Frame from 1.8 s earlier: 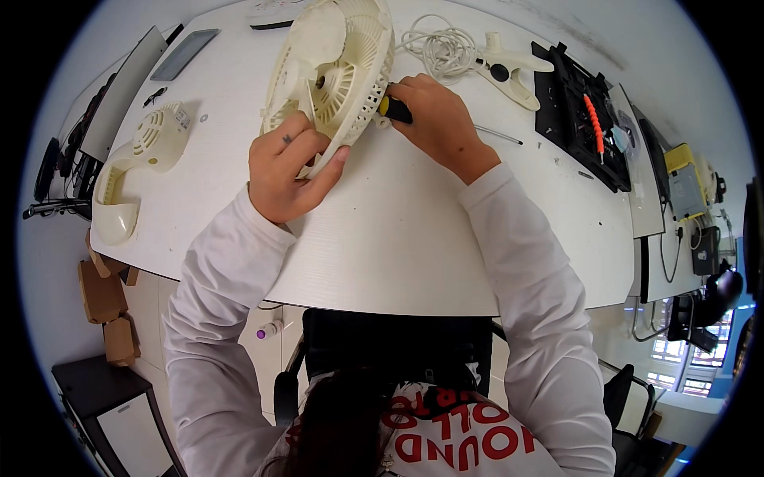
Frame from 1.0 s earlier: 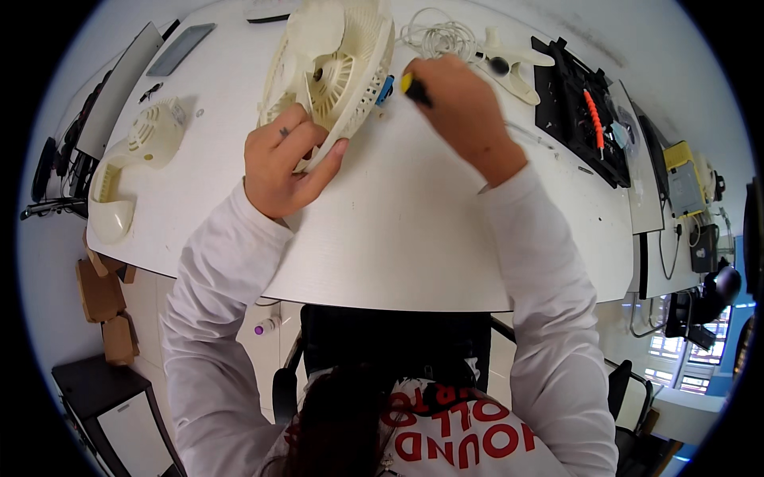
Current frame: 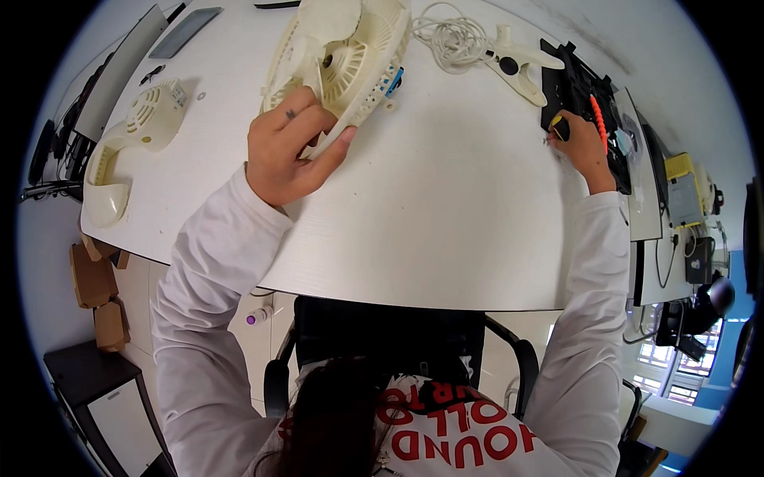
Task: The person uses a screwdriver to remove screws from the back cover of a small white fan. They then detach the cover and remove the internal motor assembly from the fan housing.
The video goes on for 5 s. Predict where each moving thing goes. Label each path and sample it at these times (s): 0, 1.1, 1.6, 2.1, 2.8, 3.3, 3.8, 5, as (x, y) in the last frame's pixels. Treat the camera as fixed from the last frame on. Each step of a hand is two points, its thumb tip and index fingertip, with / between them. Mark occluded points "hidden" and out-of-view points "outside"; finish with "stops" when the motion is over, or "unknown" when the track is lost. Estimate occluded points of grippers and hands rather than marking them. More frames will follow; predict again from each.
black and yellow screwdriver: (561, 129) (507, 215) (448, 217) (431, 223) (409, 226) (415, 219) (428, 218) (436, 209)
left hand: (346, 131)/(327, 131) (332, 125)/(311, 133) (331, 128)/(312, 135) (333, 129)/(314, 136) (334, 132)/(314, 134) (331, 134)/(311, 137) (335, 132)/(314, 136) (338, 133)/(314, 138)
right hand: (554, 139)/(558, 123) (535, 267)/(544, 211) (438, 261)/(472, 222) (418, 271)/(447, 234) (405, 292)/(404, 263) (418, 278)/(432, 256) (425, 284)/(450, 246) (437, 279)/(448, 254)

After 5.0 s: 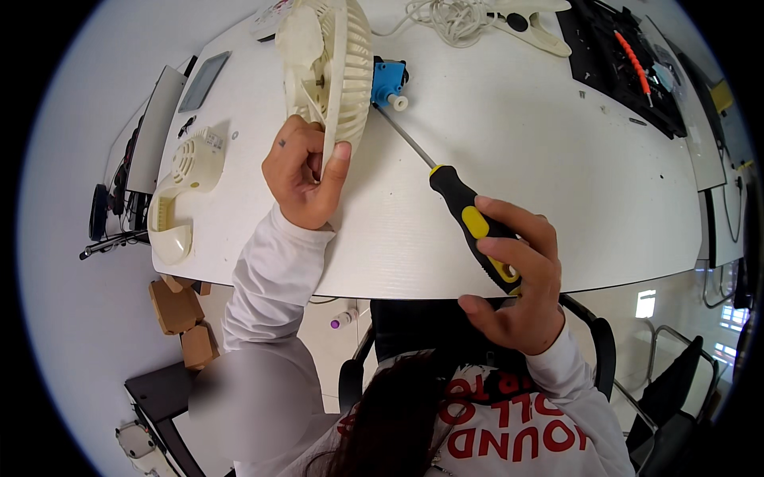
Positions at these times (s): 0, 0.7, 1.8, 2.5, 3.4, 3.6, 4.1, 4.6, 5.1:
black and yellow screwdriver: (457, 197) (467, 197) (434, 211) (461, 192) (459, 191) (453, 195) (462, 187) (474, 171) (490, 137)
right hand: (476, 269)/(472, 244) (484, 257)/(506, 216) (457, 281)/(444, 275) (455, 263)/(484, 260) (470, 261)/(479, 260) (449, 280)/(452, 276) (470, 255)/(473, 219) (477, 221)/(545, 181) (509, 196)/(575, 119)

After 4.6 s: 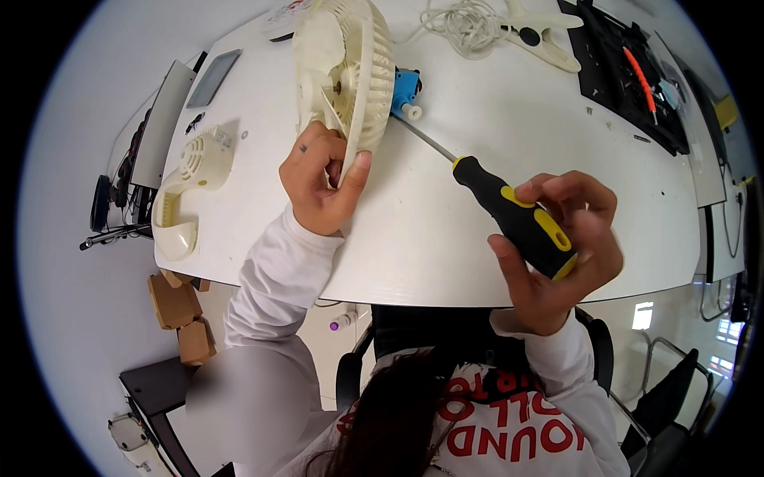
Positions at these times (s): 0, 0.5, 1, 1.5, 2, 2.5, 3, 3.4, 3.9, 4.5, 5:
cream fan head with grille, blades and motor: (347, 79) (350, 87) (347, 89) (351, 86) (355, 73) (350, 69) (347, 69) (345, 69) (345, 71) (365, 80) (365, 79)
black and yellow screwdriver: (487, 188) (504, 156) (524, 169) (573, 176) (414, 105) (404, 99) (400, 100) (398, 102) (402, 100) (496, 143) (456, 157)
blue gearbox cover with gear and knob: (405, 91) (409, 94) (405, 92) (409, 90) hidden hidden hidden hidden hidden (424, 89) (428, 85)
small metal screw: hidden hidden hidden hidden hidden hidden hidden hidden hidden (420, 171) (509, 137)
left hand: (367, 155)/(346, 164) (369, 163)/(349, 166) (365, 158)/(346, 166) (369, 149)/(345, 162) (375, 148)/(353, 160) (374, 139)/(353, 153) unknown
right hand: (487, 235)/(554, 203) (518, 213)/(584, 144) (553, 213)/(619, 163) (556, 85)/(560, 47) (403, 117)/(411, 85) (401, 109)/(406, 81) (406, 104)/(403, 80) (406, 104)/(400, 79) (406, 109)/(403, 81) (475, 148)/(477, 130) (450, 166)/(448, 151)

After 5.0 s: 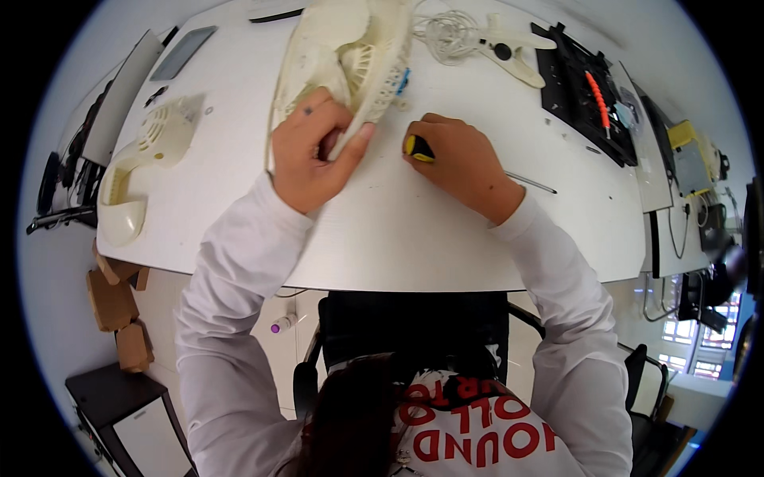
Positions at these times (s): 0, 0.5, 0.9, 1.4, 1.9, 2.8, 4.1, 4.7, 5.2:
cream fan head with grille, blades and motor: (346, 67) (348, 61) (356, 51) (367, 49) (362, 52) (338, 49) stops
black and yellow screwdriver: (423, 150) (560, 131) (558, 131) (517, 148) (498, 160) (501, 158) stops
blue gearbox cover with gear and knob: (403, 81) (396, 83) (392, 85) (374, 88) (363, 96) (289, 126) (297, 122) (299, 121) (318, 109)
small metal screw: (479, 134) (524, 125) (546, 122) stops
left hand: (367, 129)/(346, 133) (356, 129)/(336, 136) (352, 129)/(335, 136) (314, 127)/(306, 127) (274, 132)/(278, 126) (201, 99)/(188, 91) (293, 131)/(287, 124) (292, 124)/(296, 134) (300, 109)/(302, 126)
right hand: (416, 159)/(416, 144) (553, 131)/(558, 117) (554, 131)/(559, 120) (517, 149)/(517, 129) (501, 156)/(497, 140) (500, 161)/(498, 140) (501, 159)/(502, 140) (501, 157)/(502, 139) (490, 153)/(496, 139)

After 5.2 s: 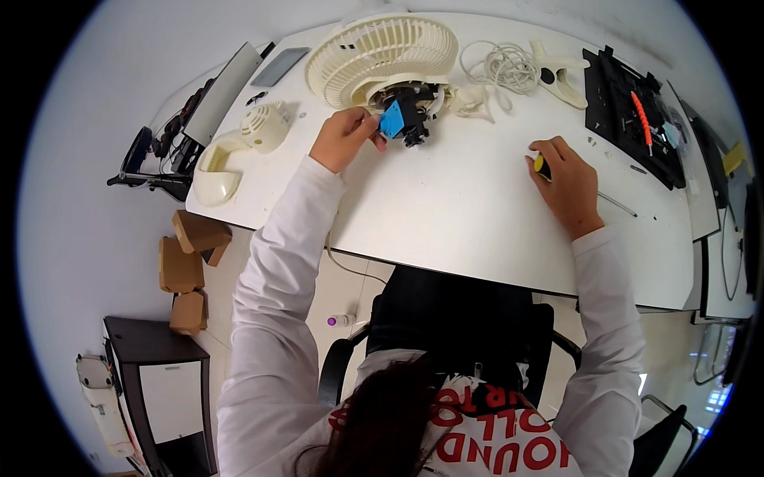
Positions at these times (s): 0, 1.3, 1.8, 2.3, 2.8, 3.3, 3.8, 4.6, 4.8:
black and yellow screwdriver: (544, 169) (474, 155) (475, 154) (470, 149) (467, 152) (468, 153) (463, 155) (594, 195) (576, 194)
blue gearbox cover with gear and knob: (392, 120) (384, 127) (386, 128) (399, 139) (409, 144) (414, 145) (409, 144) (369, 121) (363, 122)
small black ring gear: hidden (454, 154) (454, 156) (440, 140) (439, 140) (436, 142) (426, 141) hidden hidden
left hand: (375, 117)/(377, 131) (366, 114)/(369, 133) (372, 119)/(384, 126) (387, 130)/(401, 130) (395, 131)/(408, 131) (399, 133)/(416, 136) (399, 139)/(418, 135) (361, 129)/(380, 120) (354, 127)/(372, 121)
right hand: (531, 164)/(535, 150) (457, 162)/(464, 142) (461, 161)/(463, 150) (446, 151)/(449, 134) (443, 152)/(448, 133) (441, 154)/(442, 134) (435, 161)/(433, 132) (536, 280)/(633, 165) (508, 218)/(564, 152)

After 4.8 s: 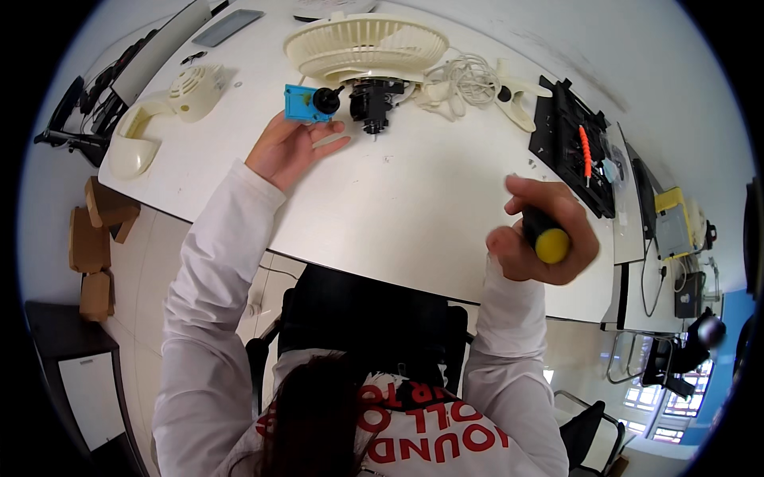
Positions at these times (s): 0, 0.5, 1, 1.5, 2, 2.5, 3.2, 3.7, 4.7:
black and yellow screwdriver: (540, 229) (428, 215) (443, 225) (446, 230) stops
blue gearbox cover with gear and knob: (308, 104) (74, 150) (40, 259) (113, 205) (256, 123) (290, 102) (352, 104) (362, 103) (372, 102)
left hand: (299, 108)/(320, 105) (90, 148)/(86, 150) (49, 240)/(42, 243) (119, 211)/(127, 201) (241, 136)/(259, 128) (275, 108)/(290, 107) (338, 108)/(346, 109) (346, 106)/(351, 108) (365, 106)/(354, 108)
right hand: (470, 242)/(545, 192) (404, 222)/(405, 195) (419, 239)/(419, 197) (429, 235)/(427, 202) (397, 136)/(411, 114) (400, 123)/(402, 96) (412, 120)/(412, 97) (412, 120)/(412, 96) (400, 142)/(400, 138)

